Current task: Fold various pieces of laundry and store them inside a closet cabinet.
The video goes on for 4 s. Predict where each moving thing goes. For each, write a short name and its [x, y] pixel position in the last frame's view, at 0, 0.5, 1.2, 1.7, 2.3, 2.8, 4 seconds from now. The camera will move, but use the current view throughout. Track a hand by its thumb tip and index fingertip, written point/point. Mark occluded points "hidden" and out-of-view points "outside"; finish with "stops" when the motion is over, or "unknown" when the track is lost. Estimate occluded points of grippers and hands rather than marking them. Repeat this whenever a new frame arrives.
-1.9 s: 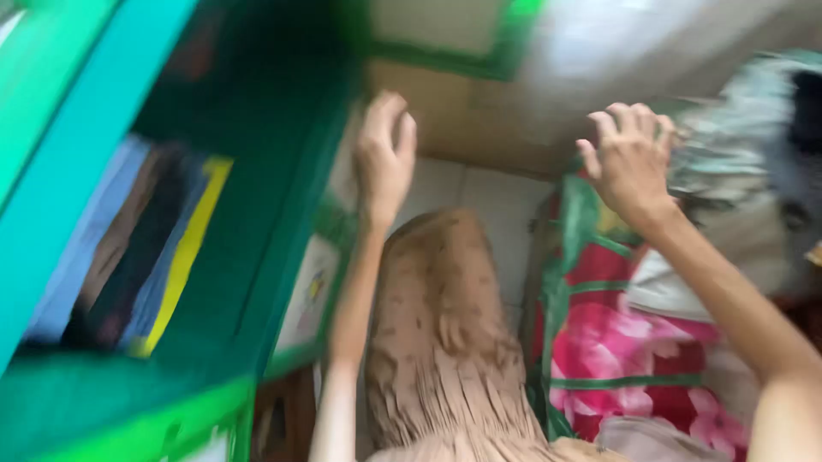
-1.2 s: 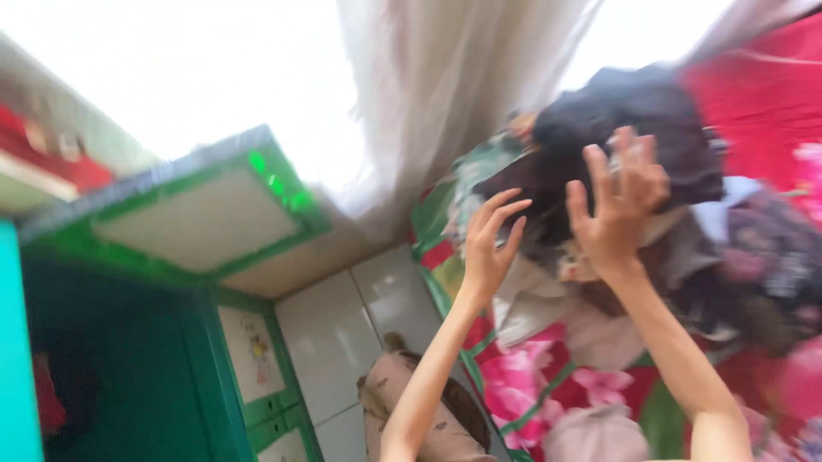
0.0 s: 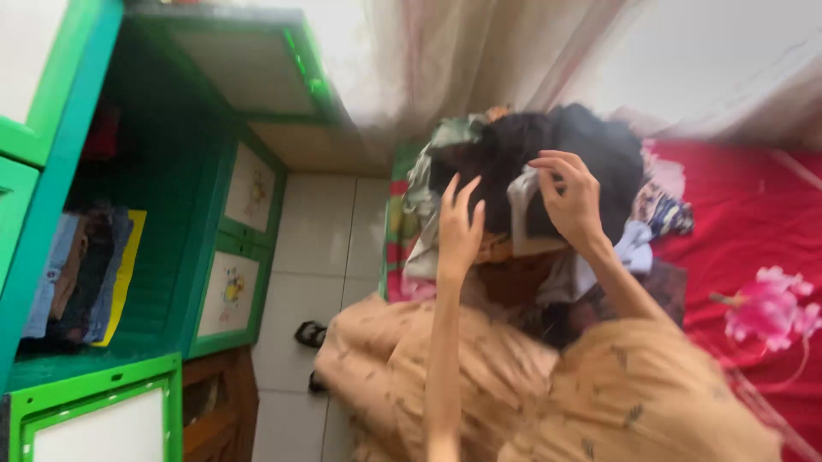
long black pants: [485, 164] [485, 164] [485, 164] [485, 164] [494, 169] [490, 162] [229, 236]
small folded black garment: [597, 160] [547, 177] [581, 185] [672, 217] [641, 226] [632, 231] [632, 231]
folded blue-gray garment: [521, 199] [521, 199] [514, 201] [600, 198] [581, 191] stops
left hand: [483, 210]/[479, 186] [517, 217]/[501, 205] [534, 228]/[511, 217] [477, 211]/[453, 200] [466, 205]/[451, 207] [496, 207]/[472, 209] [338, 274]/[357, 227]
right hand: [536, 181]/[529, 171] [568, 172]/[585, 168] [609, 176]/[618, 164] [714, 205]/[730, 194] [671, 207]/[730, 211] [502, 175]/[518, 130] [288, 8]/outside

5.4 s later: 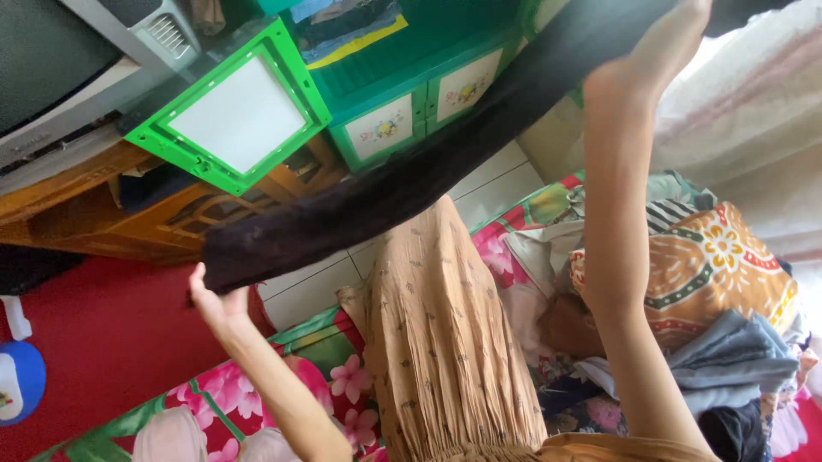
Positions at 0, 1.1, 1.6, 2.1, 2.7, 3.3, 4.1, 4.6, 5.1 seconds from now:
long black pants: [443, 160] [395, 285] [394, 296] [378, 293] [385, 295] [372, 304] [380, 304] [367, 309] [371, 313]
left hand: [200, 265]/[209, 244] [209, 371]/[223, 348] [194, 396]/[208, 368] [208, 392]/[222, 366] [203, 385]/[216, 358] [177, 411]/[189, 382] [340, 290]/[338, 274] [261, 339]/[236, 338] [216, 378]/[176, 405]
right hand: outside [520, 293]/[511, 291] [527, 349]/[533, 352] [443, 212]/[425, 198] [456, 236]/[446, 228] [472, 240]/[468, 228] [484, 245]/[475, 230] [495, 254]/[481, 244] [474, 251]/[465, 245]

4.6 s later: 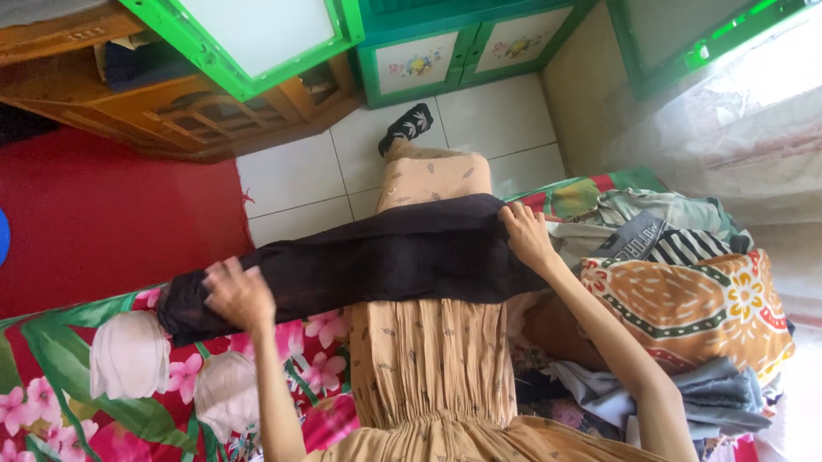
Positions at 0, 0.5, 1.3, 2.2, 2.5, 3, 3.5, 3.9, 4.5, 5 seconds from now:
long black pants: [372, 259] [375, 264] [442, 250] [424, 252] [431, 250] [460, 235] [470, 205] [472, 162] [453, 177] [441, 224]
left hand: [255, 268]/[228, 262] [199, 297]/[154, 316] [437, 258]/[433, 238] [344, 249]/[333, 255] [352, 243]/[339, 233] [371, 215]/[362, 191] [421, 227]/[426, 167] [435, 112]/[431, 87] [415, 250]/[389, 168] [406, 290]/[407, 250]
right hand: [515, 230]/[503, 216] [497, 223]/[491, 215] [462, 236]/[456, 228] [408, 264]/[421, 224] [386, 297]/[397, 241] [446, 236]/[448, 217] [529, 182]/[482, 187] [574, 66]/[508, 80] [522, 213]/[529, 232] [491, 255]/[481, 249]

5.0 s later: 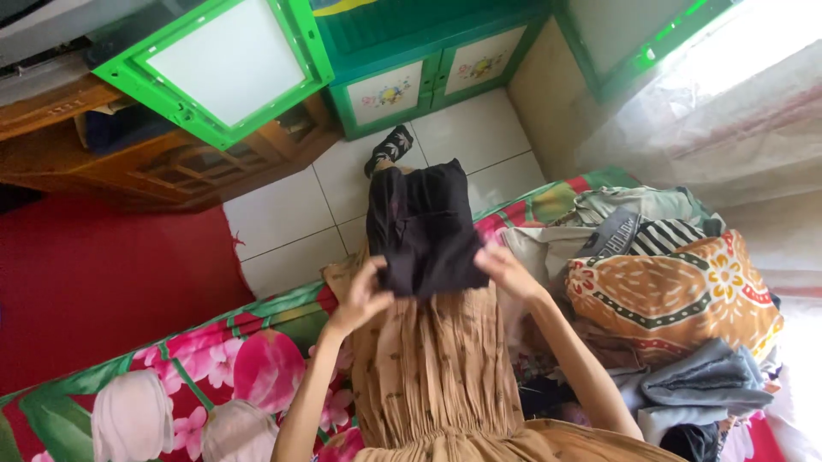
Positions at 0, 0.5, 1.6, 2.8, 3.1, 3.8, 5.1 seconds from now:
left hand: [396, 298]/[393, 260] [391, 238]/[375, 234] [382, 208]/[374, 219] [399, 231]/[394, 232] [394, 236]/[392, 234] [378, 241]/[374, 222] [392, 252]/[399, 227]
right hand: [477, 255]/[467, 251] [460, 235]/[465, 227] [458, 249]/[468, 238] [451, 261]/[462, 256] [464, 268]/[453, 254] [469, 244]/[476, 221] [487, 257]/[465, 238]

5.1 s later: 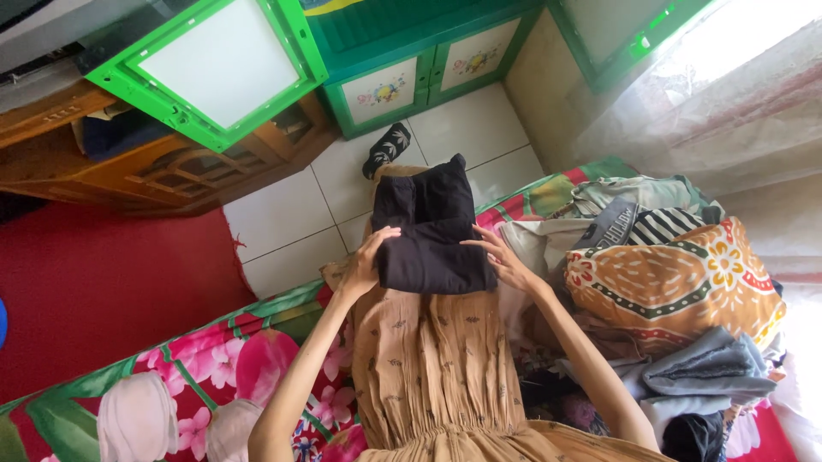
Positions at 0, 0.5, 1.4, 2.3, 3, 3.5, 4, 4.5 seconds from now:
long black pants: [428, 228] [431, 236] [424, 235] [418, 175] [424, 189] [428, 169] [419, 242] [420, 241]
left hand: [390, 258]/[396, 233] [385, 252]/[403, 238] [372, 251]/[405, 243] [391, 172]/[390, 151] [363, 148]/[357, 172] [380, 201]/[379, 168] [375, 252]/[369, 237] [390, 252]/[393, 234]
right hand: [486, 260]/[463, 242] [498, 266]/[462, 247] [484, 254]/[458, 226] [457, 183]/[448, 156] [477, 126]/[451, 145] [466, 186]/[462, 165] [463, 232]/[460, 219] [448, 250]/[458, 223]

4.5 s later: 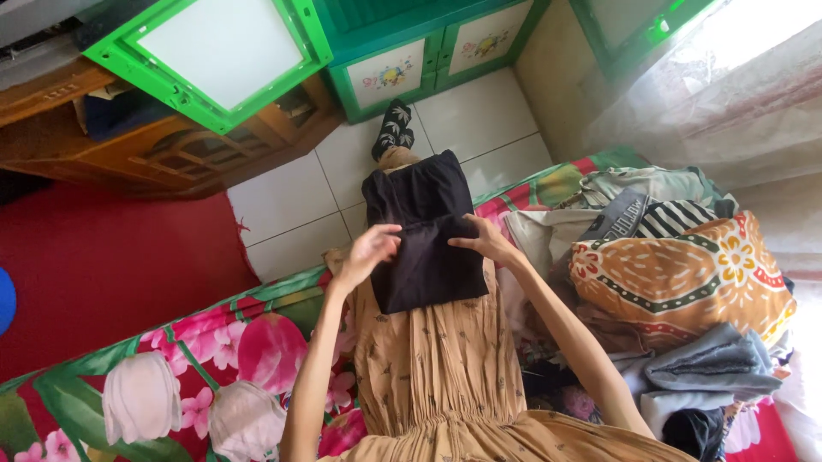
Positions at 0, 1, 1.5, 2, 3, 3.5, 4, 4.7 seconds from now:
left hand: [393, 244]/[395, 226] [377, 216]/[373, 214] [411, 226]/[412, 218] [372, 207]/[403, 209] [385, 258]/[378, 247] [399, 246]/[393, 246] [388, 236]/[385, 231] [373, 249]/[388, 229]
right hand: [450, 244]/[461, 216] [466, 283]/[453, 256] [474, 297]/[460, 276] [461, 228]/[465, 221] [480, 280]/[462, 251] [486, 294]/[465, 267] [469, 233]/[462, 225] [497, 254]/[463, 227]

